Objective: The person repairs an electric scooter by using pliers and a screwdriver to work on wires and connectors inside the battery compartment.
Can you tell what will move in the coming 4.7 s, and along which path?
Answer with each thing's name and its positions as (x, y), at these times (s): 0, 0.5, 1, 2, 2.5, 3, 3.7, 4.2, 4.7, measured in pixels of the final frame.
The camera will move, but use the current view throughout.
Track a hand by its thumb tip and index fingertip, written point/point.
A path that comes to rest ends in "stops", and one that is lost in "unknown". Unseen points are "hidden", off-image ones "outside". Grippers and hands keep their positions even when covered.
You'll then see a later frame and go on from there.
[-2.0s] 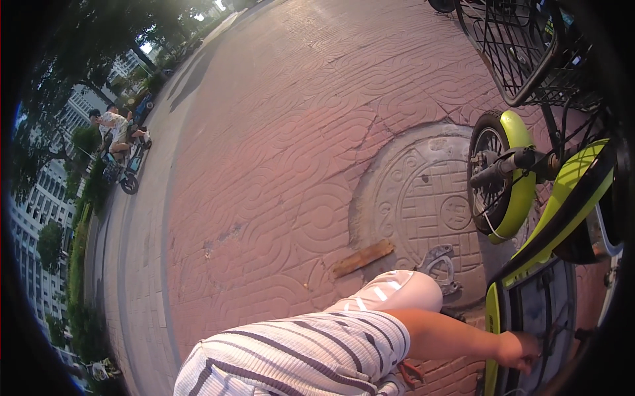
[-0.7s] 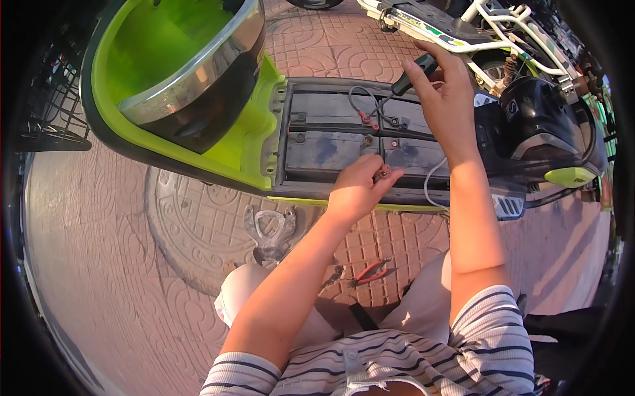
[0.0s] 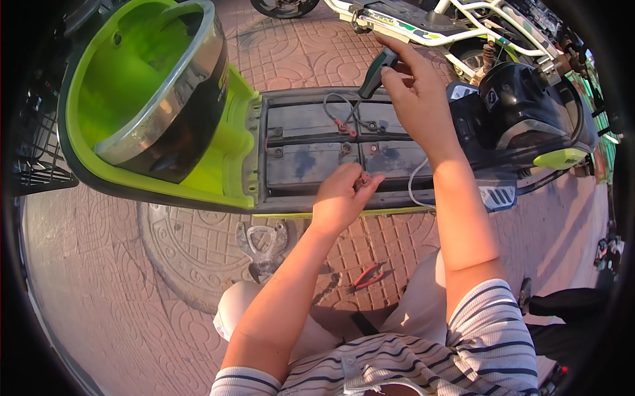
green-handled screwdriver: (374, 79) (376, 80) (378, 79) (382, 81) (386, 84) (387, 81) (404, 61) (407, 136) (412, 141)
right hand: (377, 70)/(383, 42) (377, 68)/(384, 44) (385, 67)/(384, 40) (387, 68)/(383, 40) (386, 66)/(390, 46) (386, 70)/(391, 44) (405, 56)/(408, 39) (342, 133)/(345, 122) (345, 120)/(352, 111)

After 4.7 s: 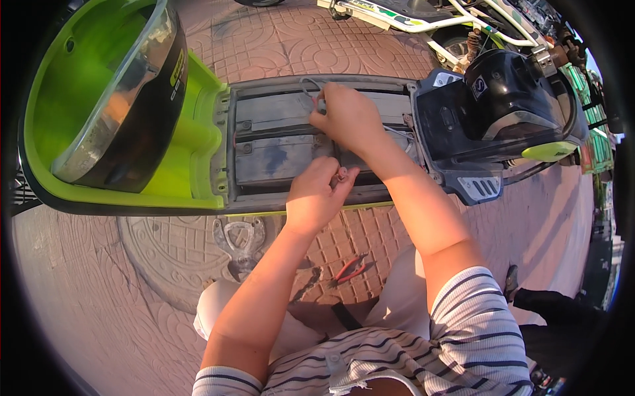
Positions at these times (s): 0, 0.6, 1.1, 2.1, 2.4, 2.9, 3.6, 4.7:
green-handled screwdriver: (391, 130) (327, 79) (329, 79) (277, 82) (276, 101) (274, 116) (267, 122) (245, 122)
left hand: (356, 173)/(337, 178) (344, 174)/(330, 176) (346, 173)/(328, 177) (315, 178)/(319, 164) (243, 190)/(244, 188) (169, 177)/(149, 188) (173, 175)/(146, 185) (172, 172)/(145, 181)
right hand: (318, 110)/(326, 100) (269, 69)/(270, 66) (262, 80)/(262, 75) (218, 57)/(228, 56) (248, 86)/(269, 82) (289, 120)/(279, 103) (279, 116)/(292, 108) (255, 118)/(269, 129)

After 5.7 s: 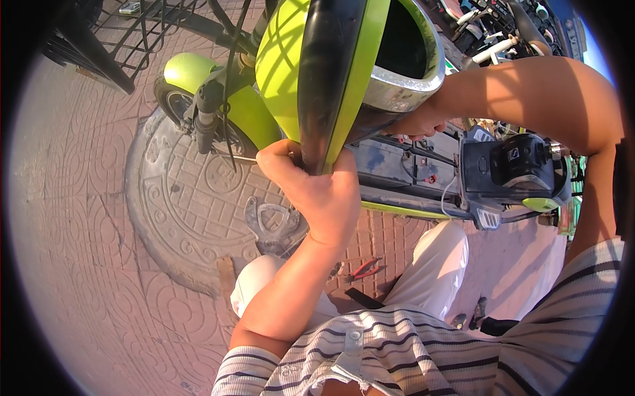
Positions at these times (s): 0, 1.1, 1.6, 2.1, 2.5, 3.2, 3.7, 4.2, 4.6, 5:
green-handled screwdriver: hidden (382, 134) (390, 136) (353, 269) (326, 232) stops
red-handled cutting pliers: (363, 270) (363, 270) (363, 270) (363, 270) (361, 268) (356, 271) (346, 258) (407, 172) (412, 166) (367, 197)
left hand: (333, 150)/(297, 144) (332, 147)/(296, 140) (335, 134)/(296, 129) (341, 131)/(306, 115) (331, 134)/(290, 125) (330, 137)/(292, 136) (325, 137)/(288, 135) (329, 137)/(292, 134) (323, 135)/(288, 132) (328, 138)/(291, 135)
right hand: (394, 132)/(405, 137) (399, 136)/(398, 131) (408, 145)/(398, 133) (354, 271)/(356, 265) (366, 280)/(363, 274) (360, 275)/(363, 271) (353, 260)/(355, 256) (423, 187)/(419, 206) (434, 168)/(428, 187) (379, 188)/(391, 184)

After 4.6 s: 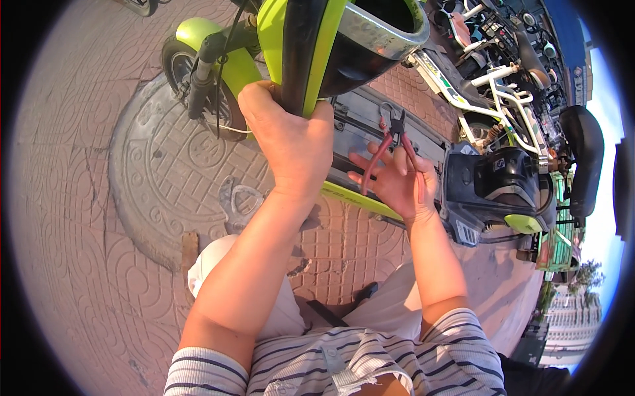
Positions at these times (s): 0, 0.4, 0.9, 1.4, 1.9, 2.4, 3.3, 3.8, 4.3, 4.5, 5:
red-handled cutting pliers: (394, 144) (341, 173) (394, 163) (433, 200) (479, 201) (499, 204) (485, 208) (486, 206) (507, 199) (498, 211) (505, 222)
left hand: (310, 101)/(277, 91) (314, 105)/(280, 94) (313, 102)/(277, 91) (310, 101)/(274, 90) (309, 96)/(267, 82) (309, 96)/(267, 81) (305, 96)/(267, 80) (306, 97)/(267, 79) (317, 114)/(272, 105) (401, 189)/(391, 178) (426, 212)/(425, 203)
right hand: (417, 155)/(408, 174) (358, 172)/(371, 172) (390, 162)/(387, 186) (411, 191)/(402, 227) (417, 208)/(406, 240) (410, 224)/(386, 228) (408, 212)/(406, 209) (423, 207)/(409, 208) (423, 222)/(428, 205) (416, 232)/(422, 216) (418, 240)/(422, 222)

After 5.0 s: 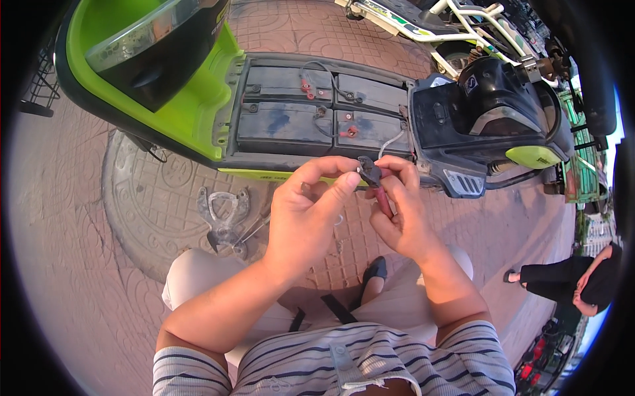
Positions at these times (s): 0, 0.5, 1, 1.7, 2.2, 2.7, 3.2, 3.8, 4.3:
red-handled cutting pliers: (375, 183) (346, 177) (320, 182) (321, 181) (329, 192) (326, 187) (319, 183) (320, 186) (328, 179)
left hand: (352, 175)/(353, 164) (334, 165)/(336, 164) (298, 161)/(304, 171) (302, 150)/(297, 154) (309, 168)/(310, 170) (305, 161)/(303, 160) (306, 153)/(309, 156) (314, 145)/(313, 159) (315, 142)/(319, 155)
right hand: (377, 210)/(372, 187) (358, 207)/(354, 176) (334, 217)/(329, 190) (334, 210)/(326, 199) (345, 217)/(334, 209) (338, 214)/(331, 206) (328, 210)/(321, 204) (325, 208)/(316, 205) (331, 203)/(325, 201)

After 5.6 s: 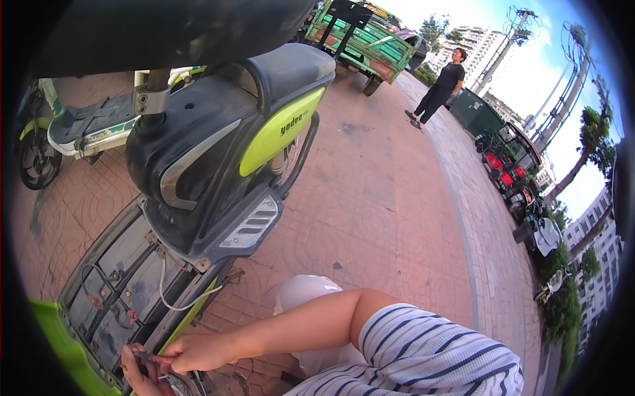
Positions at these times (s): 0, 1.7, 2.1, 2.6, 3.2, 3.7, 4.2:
red-handled cutting pliers: (157, 359) (158, 372) (187, 369) (165, 395) (159, 360) (162, 357) (156, 357)
left hand: (121, 344)/(141, 366) (126, 369)/(129, 367) (140, 359)/(142, 356) (120, 381)/(126, 379) (131, 374)/(124, 360) (149, 364)/(139, 361) (141, 359)/(134, 354)
right hand: (179, 370)/(171, 373) (232, 115)/(254, 72) (236, 125)/(276, 32) (150, 383)/(124, 349) (181, 382)/(161, 372) (182, 381)/(174, 381) (176, 381)/(173, 380)

